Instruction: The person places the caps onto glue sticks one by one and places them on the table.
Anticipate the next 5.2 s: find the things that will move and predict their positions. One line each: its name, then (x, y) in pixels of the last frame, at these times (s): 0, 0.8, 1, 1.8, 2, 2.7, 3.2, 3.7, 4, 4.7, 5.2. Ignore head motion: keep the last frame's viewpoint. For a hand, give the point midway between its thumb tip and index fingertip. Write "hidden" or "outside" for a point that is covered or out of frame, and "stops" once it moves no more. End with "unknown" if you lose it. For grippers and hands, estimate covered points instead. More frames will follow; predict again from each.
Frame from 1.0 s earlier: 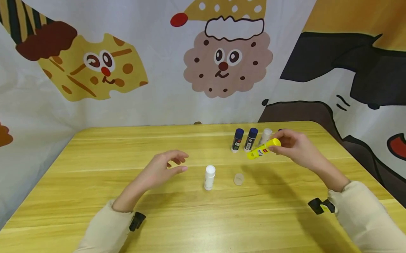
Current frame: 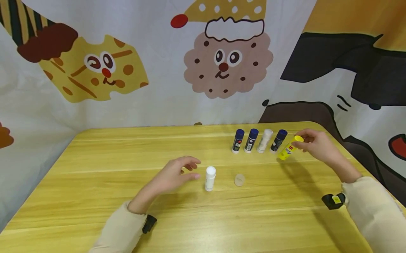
left hand: (201, 170) (205, 173) (206, 173) (207, 175) (207, 176) (208, 176) (211, 176) stops
right hand: (296, 140) (301, 134) (300, 134) (297, 131) (296, 131) (301, 132) (296, 137) (277, 147) (266, 154) (249, 170) (242, 178)

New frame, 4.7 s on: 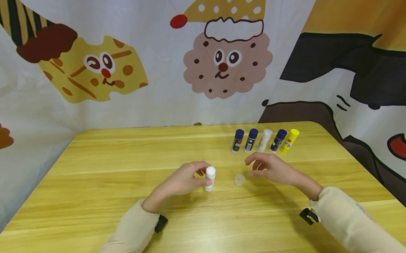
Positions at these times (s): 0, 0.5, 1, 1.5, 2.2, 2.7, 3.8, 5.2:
translucent glue stick cap: (239, 180) (239, 180) (239, 180) (240, 180) (241, 177) (239, 169) (231, 168) (223, 172)
left hand: (214, 178) (213, 176) (212, 177) (212, 178) (209, 173) (209, 171) (215, 173) (214, 178)
right hand: (249, 170) (242, 178) (240, 182) (241, 182) (242, 179) (239, 171) (229, 170) (222, 175)

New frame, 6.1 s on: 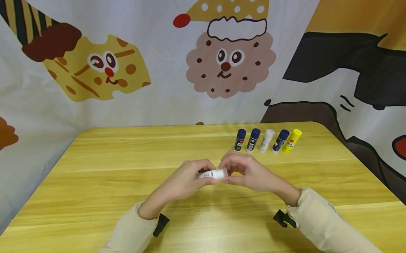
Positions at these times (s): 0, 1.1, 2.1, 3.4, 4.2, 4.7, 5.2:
white glue stick: (211, 175) (211, 173) (212, 175) (245, 165) (273, 159) (289, 155) (300, 153)
translucent glue stick cap: (221, 174) (220, 173) (221, 172) (255, 160) (281, 152) (298, 148) (308, 146)
left hand: (217, 179) (217, 177) (216, 176) (190, 170) (174, 168) (167, 168) (158, 168)
right hand: (222, 177) (221, 176) (222, 174) (254, 160) (280, 150) (298, 147) (309, 144)

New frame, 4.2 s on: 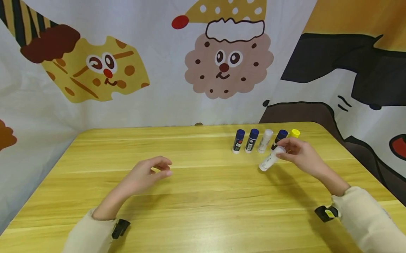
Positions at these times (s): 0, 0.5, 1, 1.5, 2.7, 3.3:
white glue stick: (271, 160) (288, 155) (298, 153) (303, 149) (303, 142) (301, 141)
translucent glue stick cap: (279, 153) (296, 148) (307, 146) (310, 143) (308, 136) (306, 134)
left hand: (173, 169) (167, 169) (157, 169) (147, 169) (139, 170) (138, 171)
right hand: (279, 150) (296, 146) (307, 144) (312, 140) (309, 132) (309, 130)

